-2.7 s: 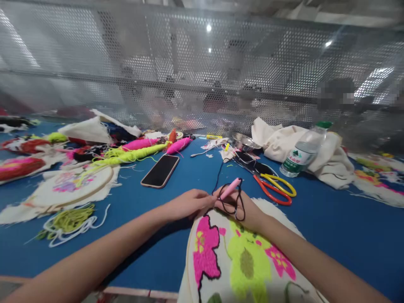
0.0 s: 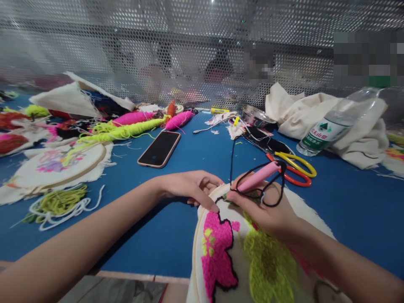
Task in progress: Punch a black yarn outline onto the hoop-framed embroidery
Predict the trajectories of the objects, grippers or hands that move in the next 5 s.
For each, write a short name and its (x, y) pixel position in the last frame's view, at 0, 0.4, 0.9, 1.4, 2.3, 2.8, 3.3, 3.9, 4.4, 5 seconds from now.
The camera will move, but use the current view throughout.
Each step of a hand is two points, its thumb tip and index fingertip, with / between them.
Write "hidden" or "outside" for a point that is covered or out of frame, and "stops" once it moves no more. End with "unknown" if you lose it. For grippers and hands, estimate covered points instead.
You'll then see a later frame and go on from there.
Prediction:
pink punch needle: (256, 178) (247, 182) (268, 187) (268, 189) (251, 190) (250, 191) (252, 191) (248, 192) (246, 192) (249, 186)
black yarn strand: (270, 192) (236, 214) (238, 218) (238, 217) (232, 201) (228, 182) (200, 160) (263, 149) (245, 161) (265, 185)
left hand: (218, 217)/(226, 203) (218, 219)/(220, 202) (221, 221)/(225, 204) (221, 217)/(226, 204) (219, 173)/(217, 173) (225, 175)/(216, 181) (186, 139)/(187, 139) (268, 64)/(269, 77) (228, 142)/(232, 137) (264, 195)/(260, 191)
right hand: (229, 195)/(229, 197) (230, 197)/(226, 197) (241, 200)/(236, 197) (240, 203)/(236, 199) (228, 203)/(232, 202) (228, 203)/(233, 204) (228, 202)/(235, 205) (230, 204)/(235, 204) (230, 204)/(235, 207) (233, 201)/(228, 203)

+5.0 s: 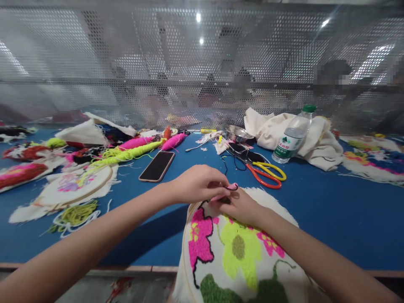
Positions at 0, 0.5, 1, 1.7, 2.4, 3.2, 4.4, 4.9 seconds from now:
pink punch needle: (227, 190) (224, 194) (225, 192) (224, 194) (234, 190) (230, 198) (222, 190) (226, 186)
hoop-framed embroidery with green figure and pink flowers: (237, 250) (237, 250) (237, 250) (240, 251) (232, 250) (232, 250) (227, 249) (225, 247)
black yarn strand: (231, 186) (239, 175) (224, 173) (219, 173) (220, 174) (221, 177) (220, 170) (223, 173)
left hand: (229, 193)/(230, 192) (237, 168)/(246, 169) (188, 185)/(193, 184) (210, 195)/(203, 208) (209, 206)/(211, 201) (206, 215)/(210, 202) (201, 217)/(207, 201) (201, 216)/(208, 199)
right hand: (215, 204)/(212, 206) (212, 204)/(214, 204) (212, 198)/(214, 200) (209, 207)/(212, 207) (218, 196)/(216, 201) (214, 203)/(213, 205) (209, 198)/(210, 203) (214, 195)/(212, 199)

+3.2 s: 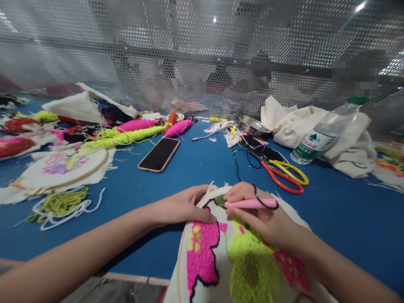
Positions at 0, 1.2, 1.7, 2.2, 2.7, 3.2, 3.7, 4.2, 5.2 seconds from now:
pink punch needle: (251, 204) (241, 191) (246, 188) (237, 207) (251, 188) (263, 192) (244, 211) (262, 186) (250, 186)
black yarn strand: (239, 175) (240, 166) (244, 170) (241, 179) (238, 169) (242, 171) (245, 181) (245, 169) (243, 169)
left hand: (219, 222)/(223, 204) (213, 225)/(220, 203) (213, 223)/(221, 201) (226, 227)/(228, 198) (226, 228)/(228, 198) (226, 231)/(226, 200) (228, 232)/(226, 199) (228, 229)/(227, 200) (225, 223)/(224, 196)
right hand: (229, 207)/(227, 209) (225, 200)/(224, 206) (232, 198)/(226, 201) (223, 209)/(227, 214) (226, 199)/(230, 201) (239, 200)/(235, 204) (226, 210)/(232, 218) (238, 199)/(237, 204) (235, 198)/(234, 200)

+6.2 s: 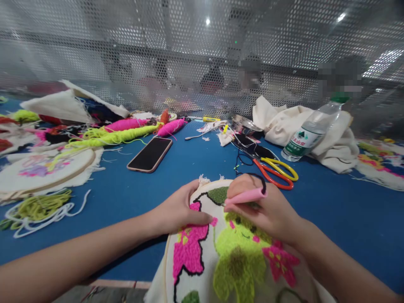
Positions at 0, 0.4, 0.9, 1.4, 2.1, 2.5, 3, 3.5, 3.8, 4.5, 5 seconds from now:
pink punch needle: (245, 197) (243, 204) (242, 214) (239, 186) (253, 181) (242, 209) (249, 182) (251, 182) (245, 187) (249, 171) (248, 181)
black yarn strand: (244, 172) (245, 179) (245, 186) (236, 168) (242, 166) (247, 181) (239, 173) (242, 183) (241, 190) (245, 173) (247, 184)
right hand: (228, 206)/(230, 207) (225, 208)/(232, 213) (224, 209)/(232, 221) (222, 196)/(225, 202) (234, 191)/(231, 197) (225, 209)/(227, 214) (231, 192)/(229, 197) (233, 192)/(230, 196) (225, 199)/(228, 201) (234, 183)/(231, 190) (229, 195)/(229, 198)

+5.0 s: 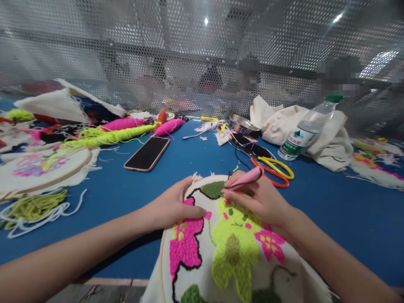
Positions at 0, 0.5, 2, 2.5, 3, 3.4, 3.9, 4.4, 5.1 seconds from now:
pink punch needle: (244, 179) (250, 172) (239, 180) (245, 173) (242, 178) (235, 179) (241, 179) (245, 186) (245, 186)
hoop-framed embroidery with green figure and pink flowers: (231, 249) (229, 248) (228, 247) (227, 246) (227, 247) (227, 244) (230, 244) (230, 240) (222, 234)
black yarn strand: (242, 183) (245, 176) (242, 183) (242, 178) (240, 184) (238, 160) (238, 162) (257, 168) (255, 194)
left hand: (209, 213)/(212, 188) (208, 209)/(209, 185) (205, 199)/(208, 188) (203, 198)/(209, 181) (203, 198)/(207, 184) (207, 195)/(210, 186) (210, 195)/(209, 185) (210, 194)/(210, 180) (204, 188)/(200, 179)
right hand: (225, 193)/(225, 197) (231, 183)/(227, 188) (221, 192)/(225, 194) (224, 185)/(231, 188) (219, 192)/(221, 191) (220, 189)/(218, 190) (229, 173)/(227, 173) (251, 152)/(252, 162) (266, 206)/(255, 198)

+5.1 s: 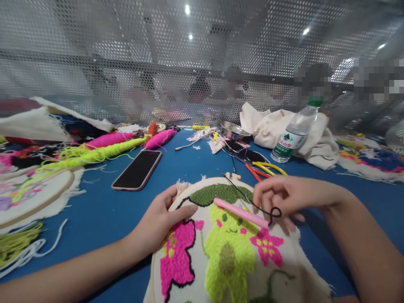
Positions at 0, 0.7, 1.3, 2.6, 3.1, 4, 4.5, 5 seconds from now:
pink punch needle: (242, 214) (229, 184) (246, 181) (240, 204) (248, 188) (264, 187) (259, 194) (240, 201)
black yarn strand: (256, 205) (234, 174) (243, 176) (233, 198) (236, 191) (242, 189) (241, 194) (225, 186)
right hand: (268, 218)/(255, 209) (225, 191)/(221, 199) (236, 187)/(229, 195) (226, 203)/(226, 205) (232, 194)/(228, 196) (241, 192)/(239, 191) (235, 197)/(236, 198) (224, 201)/(226, 206)

